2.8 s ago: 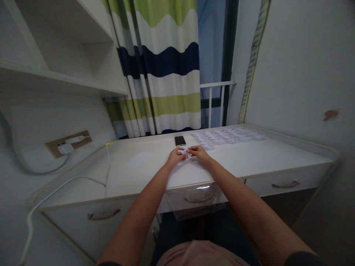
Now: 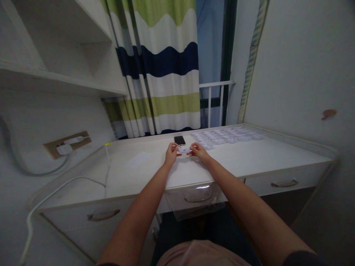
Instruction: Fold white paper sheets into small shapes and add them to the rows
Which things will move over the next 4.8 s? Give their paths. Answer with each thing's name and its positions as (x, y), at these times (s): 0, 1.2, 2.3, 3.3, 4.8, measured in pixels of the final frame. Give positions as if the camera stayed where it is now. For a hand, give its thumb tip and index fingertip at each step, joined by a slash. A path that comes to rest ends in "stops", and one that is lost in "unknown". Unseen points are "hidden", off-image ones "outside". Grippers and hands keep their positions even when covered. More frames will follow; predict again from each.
left hand: (179, 147)/(177, 146) (186, 153)/(184, 152) (185, 154)/(185, 155) (185, 154)/(185, 152) (185, 153)/(183, 147)
right hand: (188, 147)/(191, 148) (190, 146)/(193, 147) (187, 155)/(187, 155) (186, 157)/(185, 155) (187, 154)/(188, 151)

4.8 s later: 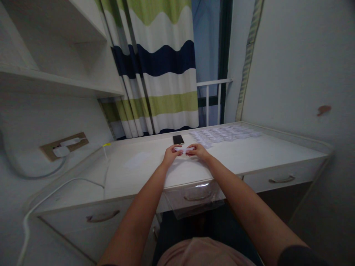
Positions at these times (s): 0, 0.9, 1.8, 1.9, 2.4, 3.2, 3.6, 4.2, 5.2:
left hand: (184, 152)/(182, 146) (182, 149)/(181, 149) (178, 146)/(180, 144) (177, 145)/(179, 144) (176, 144)/(178, 145) (180, 147)/(180, 148) (183, 149)/(183, 149) (184, 152)/(183, 148) (185, 152)/(186, 148)
right hand: (186, 153)/(186, 150) (186, 149)/(186, 148) (189, 145)/(187, 144) (190, 144)/(186, 143) (190, 144)/(187, 144) (188, 147)/(187, 148) (185, 154)/(185, 154) stops

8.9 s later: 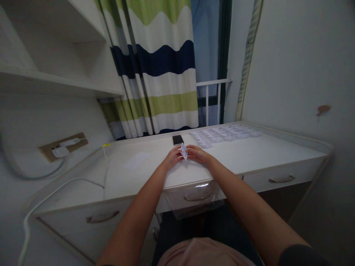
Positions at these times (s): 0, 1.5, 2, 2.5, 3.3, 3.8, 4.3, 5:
small folded white paper boat: (184, 151) (183, 149) (190, 143) (218, 137) (221, 142) (220, 141) (221, 141) hidden
left hand: (183, 151)/(184, 147) (177, 148)/(175, 149) (185, 145)/(183, 145) (211, 138)/(211, 138) (215, 144)/(215, 142) (214, 143)/(214, 142) (215, 141)/(213, 140) (158, 154)/(157, 150)
right hand: (185, 151)/(186, 149) (189, 146)/(191, 146) (196, 139)/(198, 140) (225, 137)/(227, 136) (228, 141)/(229, 140) (226, 140)/(228, 139) (230, 139)/(230, 138) (175, 148)/(173, 147)

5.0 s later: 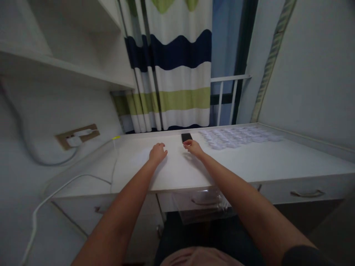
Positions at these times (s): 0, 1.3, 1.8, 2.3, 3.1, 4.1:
white paper sheet: (145, 156) (193, 152) (194, 154) (197, 154) (194, 149) (194, 153)
left hand: (166, 152)/(165, 147) (190, 149)/(189, 150) (192, 152)/(190, 153) (195, 152)/(192, 153) (189, 149)/(186, 151) (185, 150)/(187, 150)
right hand: (184, 146)/(182, 145) (197, 145)/(199, 145) (202, 142)/(203, 143) (207, 140)/(206, 145) (215, 137)/(210, 142) (200, 149)/(199, 149)

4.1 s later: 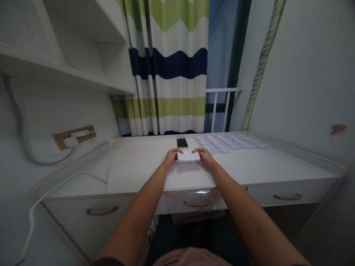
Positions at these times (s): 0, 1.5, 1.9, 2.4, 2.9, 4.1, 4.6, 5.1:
left hand: (180, 153)/(182, 153) (184, 153)/(182, 154) (185, 153)/(182, 154) (186, 152)/(184, 153) (187, 154)/(187, 156) (185, 150)/(184, 155) (184, 149)/(183, 154) (188, 154)/(188, 158)

